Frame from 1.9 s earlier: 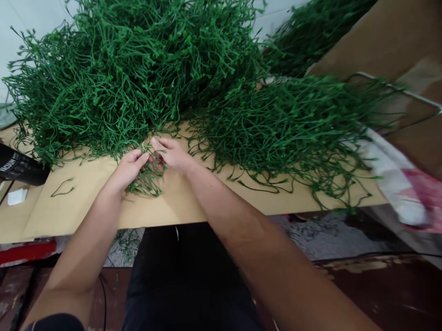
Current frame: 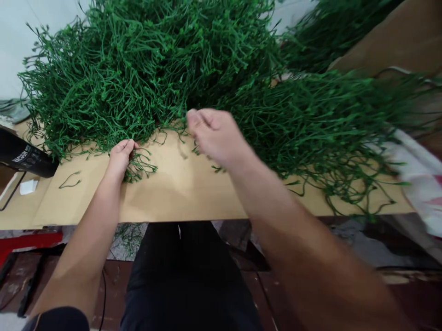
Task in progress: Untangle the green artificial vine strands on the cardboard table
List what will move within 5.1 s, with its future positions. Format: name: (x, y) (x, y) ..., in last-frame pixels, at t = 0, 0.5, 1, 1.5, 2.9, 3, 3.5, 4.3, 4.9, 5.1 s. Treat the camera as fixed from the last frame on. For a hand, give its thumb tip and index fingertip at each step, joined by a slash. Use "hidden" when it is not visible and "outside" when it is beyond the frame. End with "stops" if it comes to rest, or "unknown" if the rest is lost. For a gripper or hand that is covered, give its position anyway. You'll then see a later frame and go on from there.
small tangled bunch of green vine strands: (138, 165) (141, 160) (141, 162) (139, 167) (143, 166) (144, 165) (151, 167) (138, 167) (145, 167) (146, 168)
green vine strand: hidden hidden hidden hidden hidden hidden (175, 156) (194, 183) hidden hidden
left hand: (132, 136)/(135, 146) (138, 127)/(146, 138) (143, 130)/(144, 139) (141, 138)/(140, 145) (140, 136)/(139, 138) (138, 133)/(141, 136) (166, 146)/(162, 151) (145, 146)/(143, 154) (159, 148)/(156, 151) (159, 146)/(156, 149)
right hand: (181, 104)/(191, 133) (159, 135)/(166, 128) (149, 147)/(149, 154) (144, 159)/(149, 169) (138, 155)/(139, 159) (142, 148)/(144, 154) (177, 116)/(175, 131) (181, 134)/(183, 155) (195, 123)/(208, 102) (155, 151)/(158, 156)

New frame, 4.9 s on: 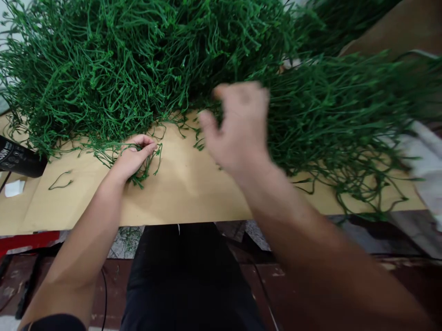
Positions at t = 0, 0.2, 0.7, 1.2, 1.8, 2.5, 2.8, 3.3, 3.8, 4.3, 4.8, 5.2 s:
small tangled bunch of green vine strands: (142, 167) (143, 169) (133, 165) (141, 168) (140, 170) (137, 167) (141, 166) (139, 167) (133, 168) (138, 170) stops
green vine strand: hidden hidden hidden hidden (158, 151) (261, 66) hidden hidden hidden hidden hidden hidden
left hand: (156, 146)/(153, 149) (156, 144)/(154, 147) (139, 143)/(138, 146) (152, 138)/(152, 146) (153, 139)/(151, 149) (140, 136)/(141, 146) (147, 136)/(148, 143) (149, 138)/(148, 145) (131, 131)/(134, 142) (129, 119)/(156, 131) (140, 124)/(152, 137) (155, 137)/(153, 140)
right hand: (196, 117)/(210, 93) (152, 149)/(156, 155) (164, 160)/(173, 173) (149, 156)/(153, 146) (164, 131)/(160, 139) (242, 62)/(234, 91) (182, 125)/(198, 101) (155, 145)/(160, 157) (180, 133)/(185, 144) (139, 156)/(145, 161) (150, 151)/(156, 158) (156, 150)/(163, 160)

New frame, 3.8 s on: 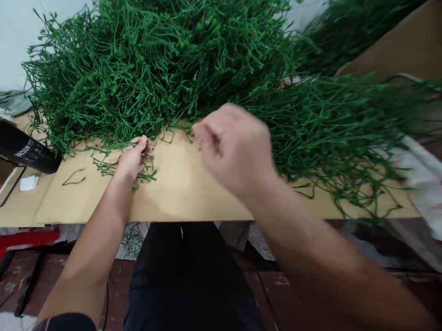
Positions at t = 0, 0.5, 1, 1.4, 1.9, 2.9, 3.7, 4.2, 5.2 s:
small tangled bunch of green vine strands: (144, 167) (149, 169) (150, 167) (151, 169) (154, 167) (154, 169) (152, 169) (149, 169) (143, 170)
left hand: (145, 133)/(147, 143) (146, 121)/(169, 134) (155, 126)/(165, 139) (168, 139)/(166, 142) (168, 137)/(166, 142) (174, 147)/(169, 141) (159, 138)/(155, 141) (160, 135)/(158, 139) (152, 134)/(147, 141)
right hand: (197, 135)/(199, 146) (152, 155)/(156, 161) (162, 151)/(168, 159) (168, 151)/(175, 160) (163, 156)/(170, 164) (175, 145)/(178, 151) (167, 151)/(168, 162) (236, 120)/(243, 119) (157, 182)/(156, 193)

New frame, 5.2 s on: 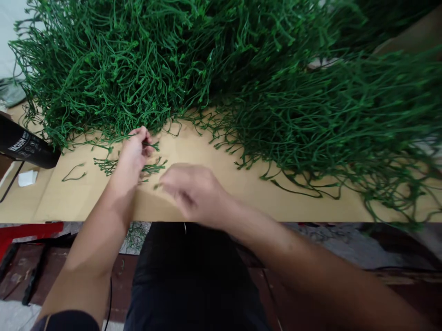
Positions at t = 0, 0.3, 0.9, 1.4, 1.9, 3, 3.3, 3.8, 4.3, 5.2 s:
left hand: (155, 126)/(150, 134) (158, 123)/(166, 130) (158, 119)/(176, 123) (172, 126)/(172, 133) (169, 130)/(168, 130) (165, 131)/(163, 135) (165, 131)/(161, 136) (166, 134)/(168, 143) (146, 125)/(145, 136) (163, 123)/(163, 137)
right hand: (163, 181)/(162, 193) (254, 102)/(260, 98) (164, 143)/(162, 151) (178, 140)/(178, 152) (174, 149)/(182, 156) (175, 142)/(179, 146) (168, 152)/(168, 159) (179, 165)/(183, 173) (223, 157)/(221, 173) (156, 155)/(159, 154)

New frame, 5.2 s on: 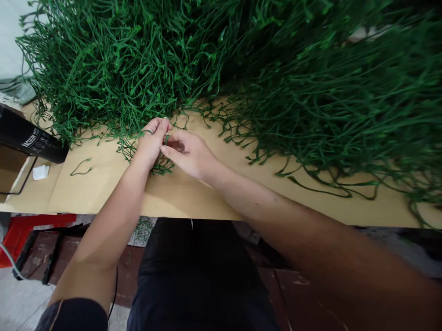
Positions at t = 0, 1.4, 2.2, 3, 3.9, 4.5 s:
small tangled bunch of green vine strands: (155, 161) (151, 161) (153, 163) (149, 152) (169, 162) (169, 171)
green vine strand: hidden (183, 140) (191, 151) hidden hidden hidden
left hand: (168, 115)/(168, 129) (169, 117)/(170, 132) (171, 120)/(167, 131) (192, 159)/(191, 154) (179, 125)/(180, 130) (170, 123)/(169, 133)
right hand: (161, 149)/(163, 148) (255, 92)/(240, 94) (188, 154)/(191, 153) (158, 139)/(163, 142) (191, 130)/(196, 130) (177, 140)/(184, 141)

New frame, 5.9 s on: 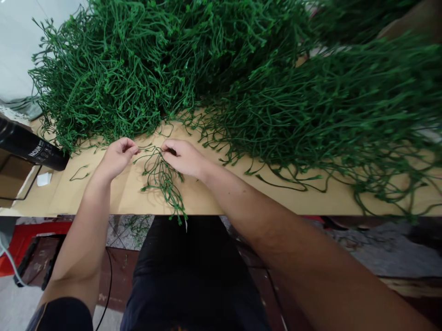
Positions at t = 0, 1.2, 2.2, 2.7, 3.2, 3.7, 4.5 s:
small tangled bunch of green vine strands: (163, 177) (170, 173) (163, 173) (161, 175) (154, 177) (152, 173) (154, 177)
green vine strand: (144, 149) (121, 231) hidden hidden hidden hidden hidden
left hand: (141, 148)/(137, 150) (120, 221)/(109, 237) (170, 124)/(170, 122) (161, 145)/(165, 140) (162, 146)/(164, 139) (159, 136)/(156, 131) (168, 143)/(169, 142)
right hand: (164, 155)/(166, 158) (171, 143)/(171, 147) (169, 146)/(165, 147) (162, 147)/(168, 149) (162, 148)/(161, 148) (163, 144)/(164, 148) (173, 124)/(181, 129)

